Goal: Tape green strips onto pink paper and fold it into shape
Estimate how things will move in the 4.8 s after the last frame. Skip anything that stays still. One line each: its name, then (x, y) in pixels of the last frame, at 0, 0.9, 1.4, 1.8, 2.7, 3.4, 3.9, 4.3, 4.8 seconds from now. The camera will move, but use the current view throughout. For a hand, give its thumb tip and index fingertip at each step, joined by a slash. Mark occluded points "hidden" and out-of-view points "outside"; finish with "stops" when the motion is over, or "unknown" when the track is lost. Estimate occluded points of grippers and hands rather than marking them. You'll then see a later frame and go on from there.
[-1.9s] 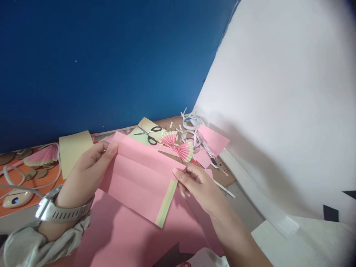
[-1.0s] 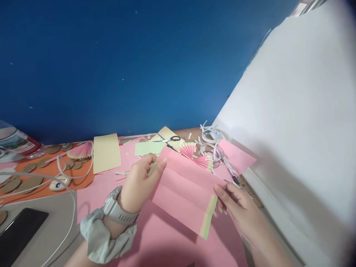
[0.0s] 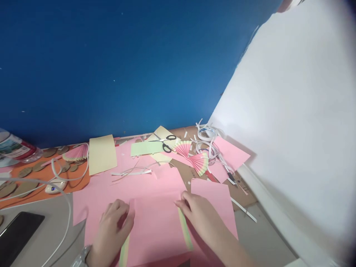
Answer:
pink paper with green edge strips: (156, 228) (162, 232) (161, 232) (165, 232) (164, 234) (161, 236) (160, 239) (161, 241) (152, 227)
left hand: (133, 210)/(127, 223) (154, 242)/(167, 215) (152, 242)/(165, 213) (155, 240)/(165, 214) (155, 243)/(166, 214) (157, 245)/(165, 218) (158, 242)/(164, 220) (156, 241)/(163, 222) (149, 227)/(151, 201)
right hand: (181, 200)/(190, 210) (178, 203)/(181, 211) (170, 216)/(160, 197) (180, 216)/(170, 194) (169, 223)/(163, 197) (151, 223)/(140, 200) (133, 236)/(128, 203) (129, 237)/(124, 203) (157, 212)/(154, 194)

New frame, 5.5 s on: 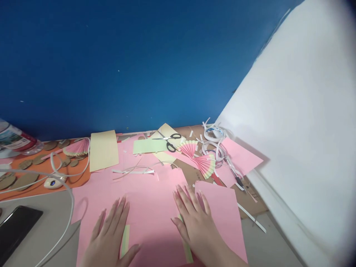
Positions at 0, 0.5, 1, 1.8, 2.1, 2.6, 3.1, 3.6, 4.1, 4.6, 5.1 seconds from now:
pink paper with green edge strips: (152, 230) (155, 226) (155, 220) (152, 206) (155, 202) (157, 214) (156, 222) (159, 216) (156, 214) (158, 210) (157, 213)
left hand: (136, 238)/(128, 204) (147, 211)/(144, 189) (143, 195)/(141, 196) (132, 187)/(128, 191) (138, 194)/(129, 173) (136, 199)/(135, 190) (136, 190)/(135, 193) (139, 192)/(137, 196) (129, 185)/(136, 182) (132, 185)/(133, 192) (131, 184)/(134, 189)
right hand: (178, 214)/(174, 192) (171, 204)/(174, 197) (170, 205)/(174, 196) (180, 187)/(178, 187) (178, 183)/(179, 188) (178, 183)/(178, 188) (177, 184)/(179, 192) (182, 179)/(186, 191) (182, 181)/(178, 186) (182, 180)/(183, 189) (182, 179)/(181, 187)

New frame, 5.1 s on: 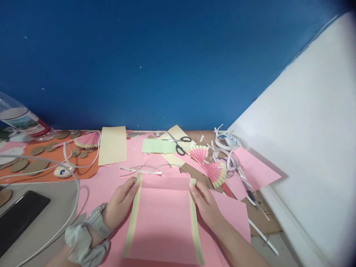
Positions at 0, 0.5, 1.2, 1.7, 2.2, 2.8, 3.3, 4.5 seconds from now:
pink paper with green edge strips: (164, 217) (168, 215) (169, 207) (161, 213) (167, 219) (166, 220) (166, 214) (168, 202)
left hand: (139, 183)/(141, 188) (137, 187)/(142, 188) (141, 192)/(144, 197) (139, 186)/(137, 198) (145, 188)/(141, 198) (143, 185)/(143, 194) (141, 184)/(142, 186) (146, 192)/(145, 190)
right hand: (192, 185)/(190, 193) (194, 188)/(192, 191) (188, 191)/(185, 180) (186, 191)/(184, 188) (189, 183)/(190, 193) (191, 182)/(195, 195) (190, 185)/(191, 193) (188, 193)/(185, 192)

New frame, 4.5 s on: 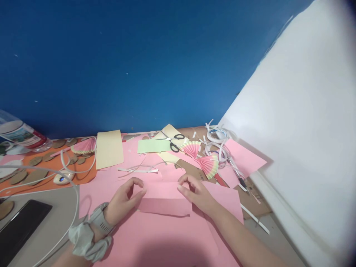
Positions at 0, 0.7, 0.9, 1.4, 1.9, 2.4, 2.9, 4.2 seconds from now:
pink paper with green edge strips: (164, 197) (160, 194) (160, 194) (164, 212) (163, 216) (165, 211) (163, 209) (164, 199)
left hand: (143, 189)/(142, 187) (141, 182)/(135, 191) (139, 182)/(139, 185) (146, 189)/(146, 187) (153, 201)/(152, 194) (150, 196)/(141, 201) (148, 193)/(148, 192) (144, 188)/(148, 185)
right hand: (182, 186)/(180, 186) (178, 181)/(181, 187) (179, 180)/(181, 186) (180, 200)/(181, 207) (172, 204)/(180, 213) (171, 196)/(178, 203) (173, 203)/(177, 202) (183, 182)/(177, 182)

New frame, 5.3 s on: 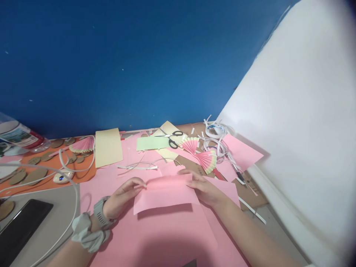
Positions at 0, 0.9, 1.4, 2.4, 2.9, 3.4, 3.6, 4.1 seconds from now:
pink paper with green edge strips: (166, 193) (165, 206) (167, 211) (163, 218) (168, 206) (172, 209) (176, 206) (177, 203)
left hand: (141, 188)/(143, 187) (148, 194)/(157, 188) (144, 200)/(153, 198) (148, 204)/(158, 195) (151, 200)/(156, 194) (153, 193)/(158, 191) (161, 200)/(167, 187) (153, 191)/(157, 192)
right hand: (187, 183)/(180, 177) (181, 192)/(169, 187) (187, 195)/(183, 197) (178, 192)/(175, 195) (183, 184)/(178, 187) (187, 197)/(173, 186) (192, 189)/(178, 182) (199, 192)/(192, 194)

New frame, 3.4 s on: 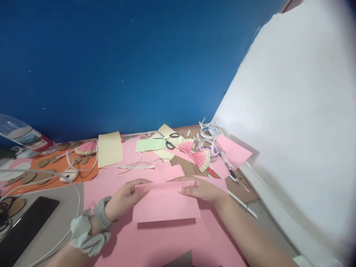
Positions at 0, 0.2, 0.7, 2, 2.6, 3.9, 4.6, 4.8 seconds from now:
pink paper with green edge strips: (166, 201) (169, 199) (170, 196) (173, 211) (175, 198) (171, 182) (171, 192) (171, 193)
left hand: (149, 187)/(154, 187) (155, 193)/(162, 183) (149, 186)/(153, 187) (163, 192)/(159, 196) (159, 178)/(157, 183) (156, 174)/(159, 173) (149, 183)/(154, 182) (149, 186)/(151, 188)
right hand: (179, 189)/(168, 181) (183, 183)/(172, 178) (189, 185)/(184, 188) (173, 197)/(175, 205) (172, 180)/(170, 188) (183, 172)/(177, 171) (190, 178)/(185, 179) (191, 179)/(192, 183)

